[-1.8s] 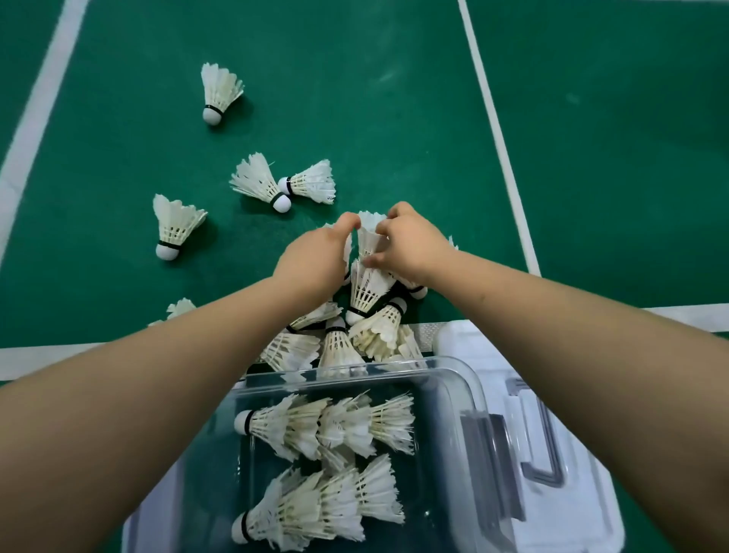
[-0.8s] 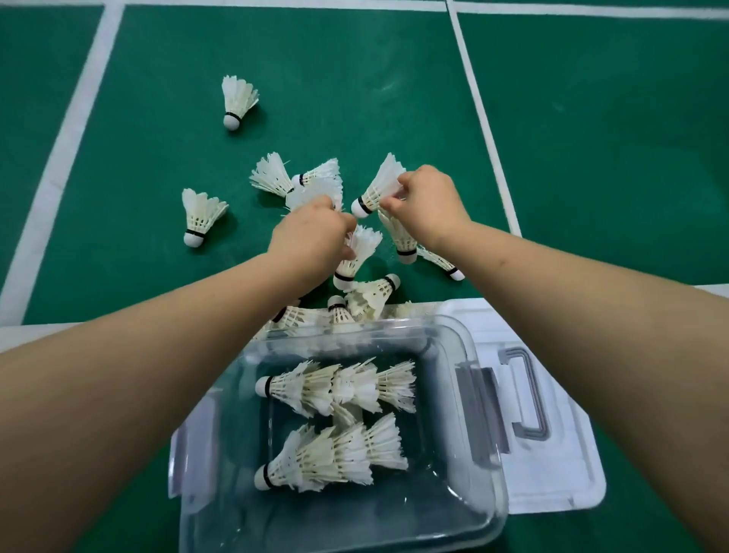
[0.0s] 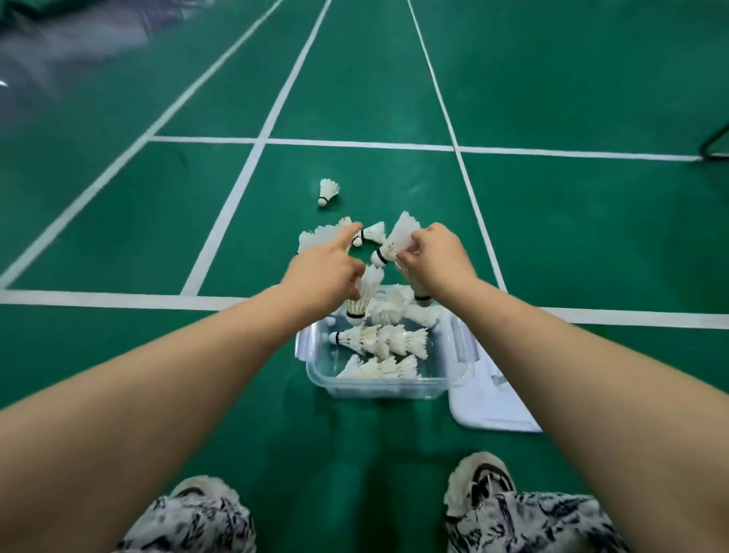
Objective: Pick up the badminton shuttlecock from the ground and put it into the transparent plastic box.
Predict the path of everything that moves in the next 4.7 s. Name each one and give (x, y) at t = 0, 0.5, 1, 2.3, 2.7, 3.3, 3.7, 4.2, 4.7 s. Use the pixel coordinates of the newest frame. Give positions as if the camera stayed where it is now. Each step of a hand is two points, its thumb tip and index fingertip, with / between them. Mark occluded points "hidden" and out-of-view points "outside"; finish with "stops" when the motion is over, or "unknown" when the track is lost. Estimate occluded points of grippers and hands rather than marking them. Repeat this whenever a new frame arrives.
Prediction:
white feather shuttlecock with orange inner label: (396, 239) (381, 278) (387, 295) (379, 289) (378, 290) stops
cream feather shuttlecock: (419, 291) (416, 304) (412, 315) (417, 344) (420, 364) (412, 372) stops
white feather shuttlecock: (362, 294) (362, 336) (368, 344) stops
white feather shuttlecock: (320, 239) (342, 270) (345, 284) (337, 287) (336, 289) stops
left hand: (357, 291)/(350, 286) (364, 324)/(357, 324) (367, 331)/(360, 331) (367, 330)/(359, 324) (366, 331)/(356, 325) (368, 333)/(357, 327) stops
right hand: (403, 249)/(411, 258) (394, 287)/(391, 284) (431, 299)/(415, 277) (442, 345)/(427, 330) (427, 344)/(428, 350) (429, 364)/(427, 366) (426, 361)/(428, 358) (431, 358)/(426, 353) (423, 368)/(413, 366)

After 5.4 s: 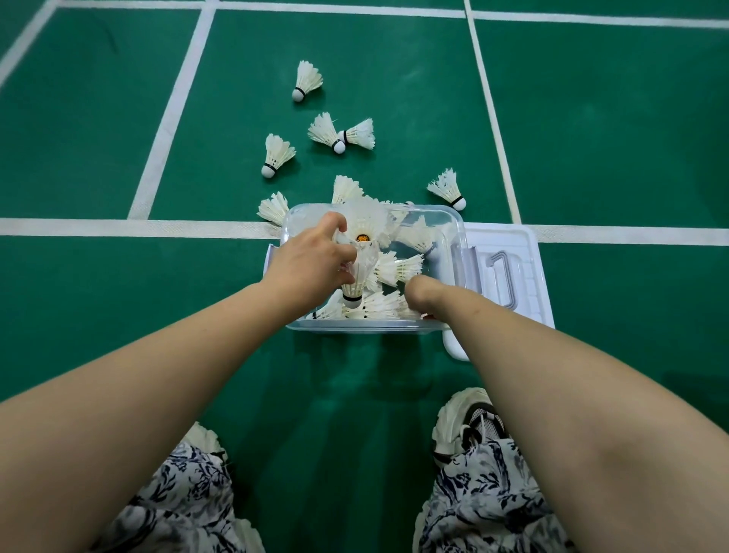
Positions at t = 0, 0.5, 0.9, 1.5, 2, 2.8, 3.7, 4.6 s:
white feather shuttlecock with orange inner label: (363, 221) (369, 222) (374, 221) (389, 229) (389, 269) (399, 277) hidden hidden
white feather shuttlecock: (355, 280) (363, 280) (373, 284) (368, 281) (353, 267) (354, 271) (362, 247) (383, 280)
white feather shuttlecock: hidden hidden hidden (347, 235) (337, 232) (337, 232) (334, 229) (329, 254)
left hand: (352, 272)/(341, 267) (358, 271)/(347, 264) (368, 277)/(356, 269) (357, 278)/(351, 271) (346, 265)/(338, 262) (348, 268)/(339, 265) (347, 247)/(342, 248) (336, 253)/(333, 223)
right hand: (422, 297)/(416, 301) (407, 282)/(405, 273) (389, 260)/(384, 218) (388, 260)/(392, 228) (428, 274)/(410, 257) (426, 280)/(417, 266) (337, 260)/(357, 197) (397, 290)/(375, 258)

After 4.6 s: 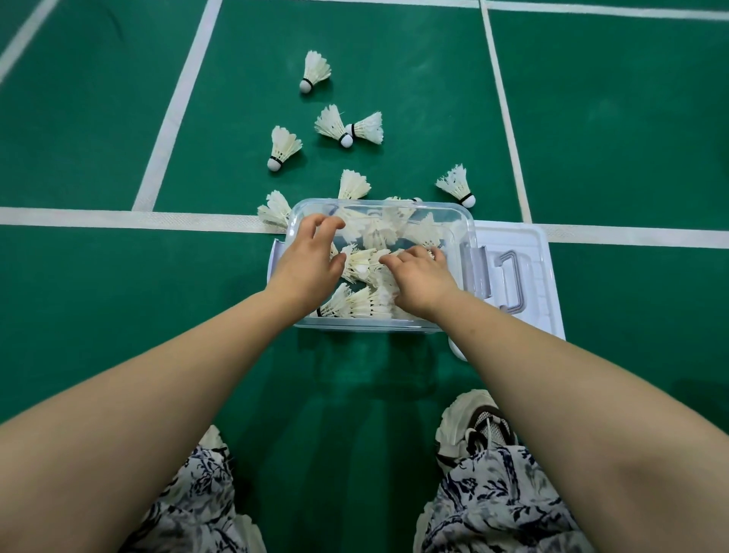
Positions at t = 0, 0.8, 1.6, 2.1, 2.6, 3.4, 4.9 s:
white feather shuttlecock: (335, 250) (359, 254) (363, 279) (369, 287) (371, 283) (374, 278) (374, 278)
cream feather shuttlecock: (353, 187) (353, 187) (353, 187) (353, 187) (353, 187) (353, 187) (351, 133)
cream feather shuttlecock: hidden hidden hidden hidden hidden (393, 209) (367, 162)
worn cream feather shuttlecock: (276, 210) (276, 210) (276, 210) (276, 210) (276, 210) (276, 210) (278, 125)
left hand: (342, 250)/(339, 219) (347, 268)/(363, 228) (346, 300)/(354, 283) (358, 297)/(363, 276) (368, 262)/(370, 254) (315, 187)/(286, 158) (299, 153)/(285, 153)
right hand: (403, 289)/(382, 255) (352, 270)/(350, 226) (369, 295)/(362, 247) (366, 297)/(354, 264) (363, 263)/(359, 225) (350, 197)/(375, 166) (357, 138)/(363, 134)

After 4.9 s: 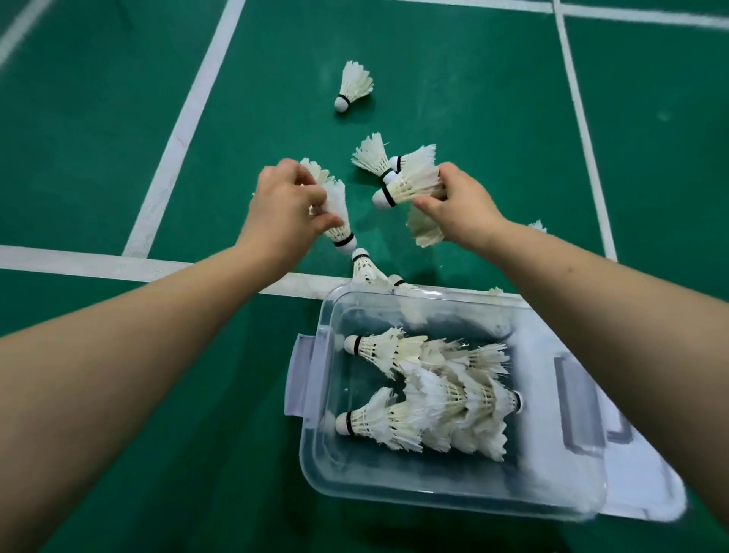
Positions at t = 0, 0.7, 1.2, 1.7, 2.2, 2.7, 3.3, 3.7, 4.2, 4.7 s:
cream feather shuttlecock: (408, 185) (386, 328) (421, 471) (355, 381) (308, 370) (285, 358) (301, 360) (320, 365) (328, 368) (364, 367)
cream feather shuttlecock: (426, 226) (444, 322) (473, 473) (439, 442) (430, 392) (372, 384) (399, 394) (406, 413) hidden hidden
white feather shuttlecock: (336, 214) (330, 476) outside (346, 486) (314, 468) (304, 452) (311, 451) (323, 458) (343, 475) (322, 462)
left hand: (337, 214)/(317, 209) (372, 444)/(347, 426) (414, 540)/(387, 486) (362, 459)/(327, 440) (316, 439)/(278, 429) (298, 417)/(266, 411) (306, 415)/(279, 406) (324, 423)/(295, 416) (340, 444)/(315, 439) (316, 428)/(293, 421)
right hand: (416, 193)/(423, 185) (430, 357)/(416, 308) (444, 479)/(425, 431) (421, 393)/(408, 313) (392, 392)/(408, 338) (340, 403)/(365, 331) (396, 428)/(390, 368) (369, 407)/(389, 325) (326, 412)/(300, 316) (351, 402)/(363, 332)

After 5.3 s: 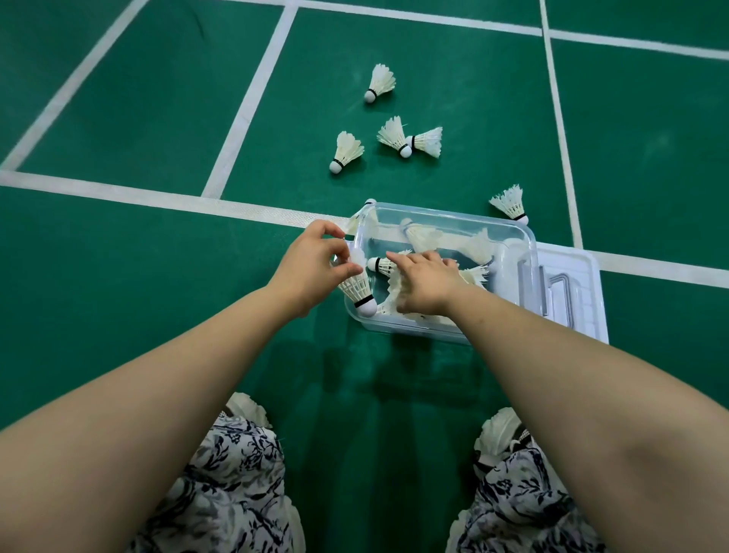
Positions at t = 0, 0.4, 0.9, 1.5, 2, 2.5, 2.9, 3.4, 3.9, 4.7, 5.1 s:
white feather shuttlecock: (359, 290) (388, 277) (438, 271) (432, 241) (413, 240) (403, 247) (407, 246) (412, 246) (418, 245) hidden hidden
worn cream feather shuttlecock: hidden hidden hidden (385, 270) (373, 265) (365, 259) (378, 266) (392, 277) (439, 244) (408, 255) (408, 255)
left hand: (358, 265)/(341, 264) (386, 247)/(372, 247) (434, 243)/(423, 241) (423, 200)/(414, 201) (391, 196)/(386, 201) (350, 176)/(364, 196) (361, 170)/(384, 193) (403, 172)/(424, 204) (405, 174)/(400, 175) (383, 155)/(382, 150) (396, 171)/(386, 161)
right hand: (399, 301)/(387, 251) (394, 251)/(383, 216) (432, 256)/(430, 231) (431, 223)/(449, 227) (436, 233)/(431, 243) (413, 245)/(412, 255) (415, 211)/(411, 213) (418, 255)/(422, 255) (459, 230)/(457, 233) (450, 208)/(443, 212) (433, 182)/(424, 184)

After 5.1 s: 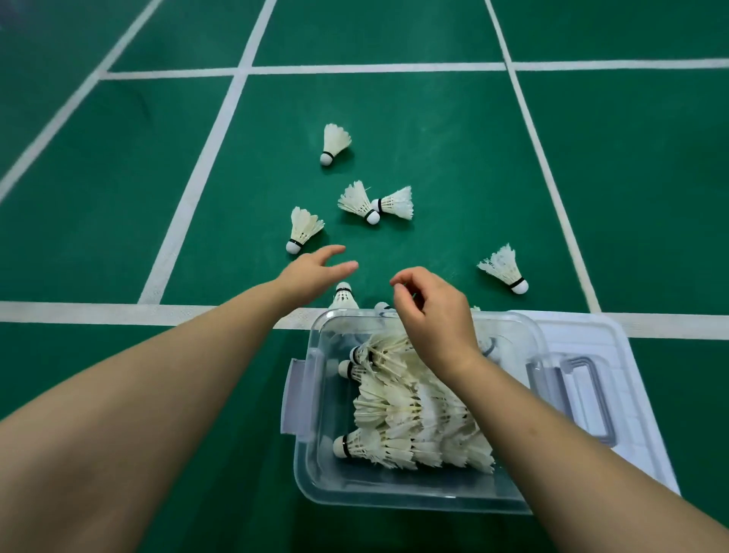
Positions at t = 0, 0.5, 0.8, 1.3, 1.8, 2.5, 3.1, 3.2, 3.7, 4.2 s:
white feather shuttlecock: (344, 301) (359, 302) (358, 297) (369, 272) (393, 297) (394, 334) (397, 341) (395, 342) (374, 333) (375, 309)
cream feather shuttlecock: (390, 315) (390, 315) (390, 315) (390, 315) hidden hidden hidden hidden (405, 310) (422, 271)
left hand: (356, 261)/(345, 245) (363, 306)/(371, 281) (360, 277)/(366, 276) (367, 248)/(370, 250) (389, 279)/(406, 284) (388, 316)/(420, 311) (391, 339)/(416, 326) (394, 338)/(404, 331) (379, 317)/(386, 313) (388, 291)/(386, 278)
right hand: (399, 281)/(388, 283) (408, 278)/(399, 278) (412, 275)/(405, 273) (445, 275)/(437, 276) (460, 284)/(450, 285) (467, 323)/(456, 324) (465, 325)/(455, 326) (465, 325)/(455, 324) (467, 325)/(456, 324) (440, 323)/(444, 294)

